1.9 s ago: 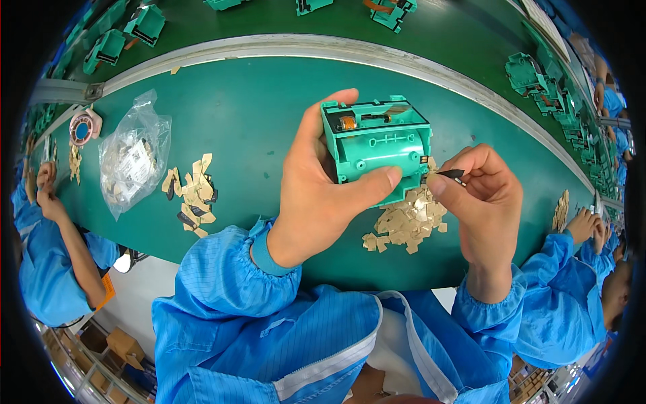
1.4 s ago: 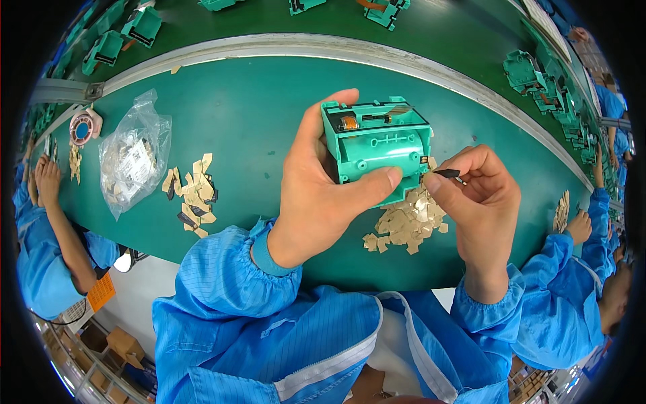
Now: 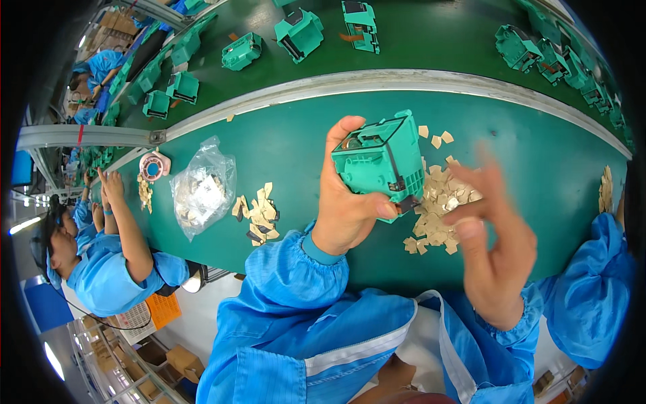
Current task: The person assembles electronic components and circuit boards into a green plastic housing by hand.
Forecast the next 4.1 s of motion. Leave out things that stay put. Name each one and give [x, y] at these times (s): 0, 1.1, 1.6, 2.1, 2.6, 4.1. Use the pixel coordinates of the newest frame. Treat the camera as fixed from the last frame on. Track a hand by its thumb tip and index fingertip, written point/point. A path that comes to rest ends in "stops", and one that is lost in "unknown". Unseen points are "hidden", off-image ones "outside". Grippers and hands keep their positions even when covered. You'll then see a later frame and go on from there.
green plastic housing: [380, 162] [376, 166] [375, 167] [374, 167] [371, 168] [367, 33]
black adhesive flex circuit: [407, 205] [397, 198] [396, 200] [394, 201] [387, 195] hidden
left hand: [397, 209]/[358, 115] [382, 211]/[361, 118] [381, 211]/[361, 118] [382, 213]/[360, 117] [366, 216]/[358, 120] [437, 243]/[434, 220]
right hand: [472, 211]/[473, 159] [415, 191]/[427, 186] [413, 193]/[426, 188] [412, 192]/[425, 187] [429, 175]/[434, 171] [431, 15]/[437, 2]

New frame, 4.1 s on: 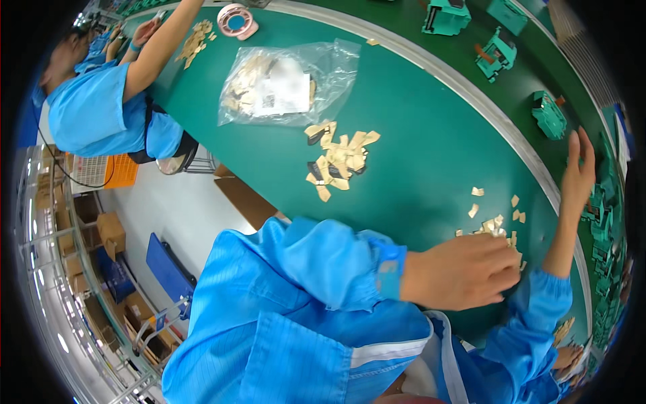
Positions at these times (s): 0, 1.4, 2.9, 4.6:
black adhesive flex circuit: hidden [491, 240] [504, 250] [508, 250]
left hand: [485, 292]/[500, 276] [489, 234]/[507, 222] [490, 239]/[509, 241] [496, 247]/[506, 245]
right hand: [572, 135]/[578, 128] [497, 243]/[495, 234] [503, 249]/[514, 251] [500, 260]/[512, 252]

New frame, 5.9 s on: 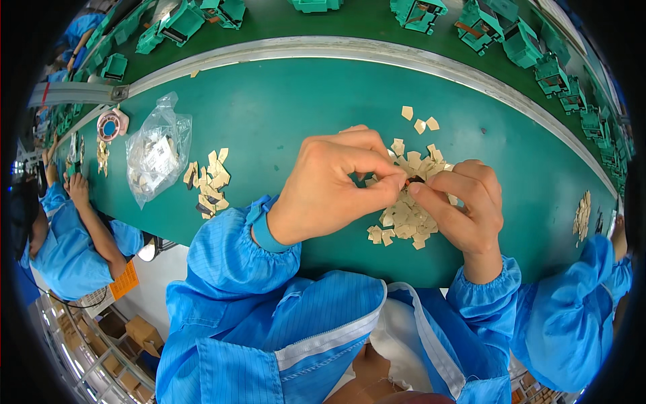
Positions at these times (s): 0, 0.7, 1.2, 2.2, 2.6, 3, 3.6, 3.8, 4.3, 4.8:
green plastic housing: [479, 25] [479, 25] [471, 20] [395, 124] [386, 130] [361, 110] [365, 110] [366, 110] stops
black adhesive flex circuit: [413, 181] [482, 25] outside [482, 59] [486, 58] [444, 161] [438, 145] [437, 145] [437, 149] [435, 144]
left hand: [392, 181]/[401, 177] [400, 183]/[405, 165] [403, 167]/[406, 111] [408, 182]/[349, 78] [383, 143]/[389, 106] [365, 123]/[364, 86] [383, 142]/[351, 93] [383, 144]/[351, 95] [386, 146]/[350, 96] [387, 149]/[362, 88]
right hand: [419, 197]/[421, 184] [504, 129]/[526, 113] [469, 30]/outside [431, 160]/[490, 74] [435, 146]/[498, 76] [451, 164]/[471, 149] [420, 152]/[439, 137] [419, 151]/[439, 136] [420, 154]/[441, 141] [418, 153]/[437, 135]

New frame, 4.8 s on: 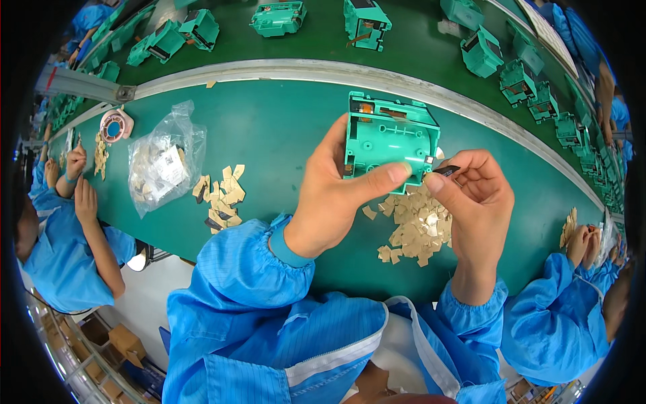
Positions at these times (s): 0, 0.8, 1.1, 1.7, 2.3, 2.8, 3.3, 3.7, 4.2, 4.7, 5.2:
green plastic housing: [391, 141] [396, 136] [395, 135] [400, 149] [401, 152] [397, 151] [392, 149] [412, 157] [408, 153] [381, 134] [346, 27]
black adhesive flex circuit: [445, 171] [433, 183] [420, 185] [412, 191] [407, 189] [404, 187] [397, 181] [410, 190] [417, 181] [417, 159] hidden
left hand: [410, 175]/[384, 119] [405, 186]/[401, 134] [403, 188]/[401, 133] [390, 194]/[397, 145] [384, 192]/[398, 151] [381, 188]/[394, 146] [370, 186]/[395, 145] [383, 195]/[400, 155] [397, 186]/[407, 148] [401, 164]/[389, 126] [425, 194]/[398, 132]
right hand: [431, 178]/[447, 163] [462, 187]/[450, 180] [474, 206]/[490, 173] [431, 184]/[442, 184] [424, 183]/[440, 183] [423, 181]/[434, 181] [454, 164]/[457, 156] [431, 169]/[422, 181] [433, 165]/[418, 170] [405, 173]/[414, 132] [370, 15]/[390, 15]

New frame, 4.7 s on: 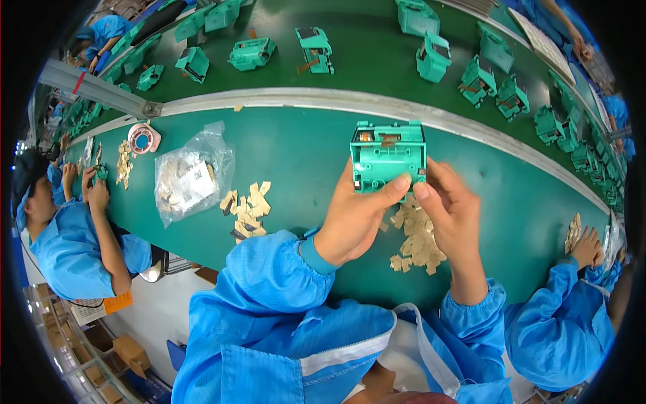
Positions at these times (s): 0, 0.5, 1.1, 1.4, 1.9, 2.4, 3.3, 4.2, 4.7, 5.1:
green plastic housing: [388, 157] [356, 62] [329, 68] stops
black adhesive flex circuit: hidden hidden hidden hidden [400, 202] [417, 193] [423, 212] stops
left hand: [406, 182]/[396, 150] [427, 207]/[402, 155] [264, 197]/[256, 183] [249, 187]/[248, 180] [390, 201]/[408, 198] [410, 205]/[411, 193] [395, 212]/[416, 196] [403, 219]/[415, 208] stops
right hand: [410, 190]/[417, 155] [377, 49]/[395, 47] [431, 180]/[427, 157] [426, 196]/[422, 177] [408, 217]/[400, 208] [433, 201]/[428, 190] [422, 217]/[426, 210] [423, 222]/[426, 213] [419, 219]/[427, 213] [423, 215]/[432, 210]

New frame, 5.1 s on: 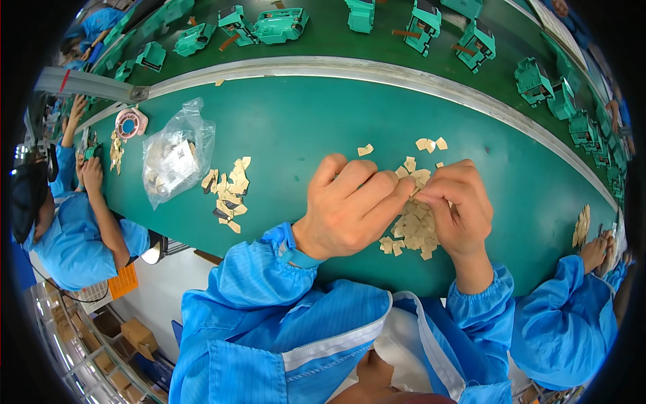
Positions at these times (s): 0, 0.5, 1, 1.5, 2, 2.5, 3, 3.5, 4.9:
black adhesive flex circuit: [415, 190] [410, 182] [409, 179] [421, 184] [418, 187] [416, 188] [415, 190] [415, 196] [419, 205]
left hand: [389, 193]/[408, 179] [384, 183]/[398, 169] [377, 175]/[400, 156] [396, 184]/[408, 169] [403, 190]/[407, 181] [401, 193]/[408, 182] [397, 194]/[407, 184] [396, 196]/[402, 188] [403, 206]/[402, 194]
right hand: [416, 191]/[426, 186] [421, 195]/[431, 194] [431, 197]/[440, 178] [420, 192]/[421, 185] [421, 190]/[424, 187] [416, 194]/[420, 190] [417, 196]/[417, 192] [418, 198]/[418, 195] [427, 205]/[418, 187]

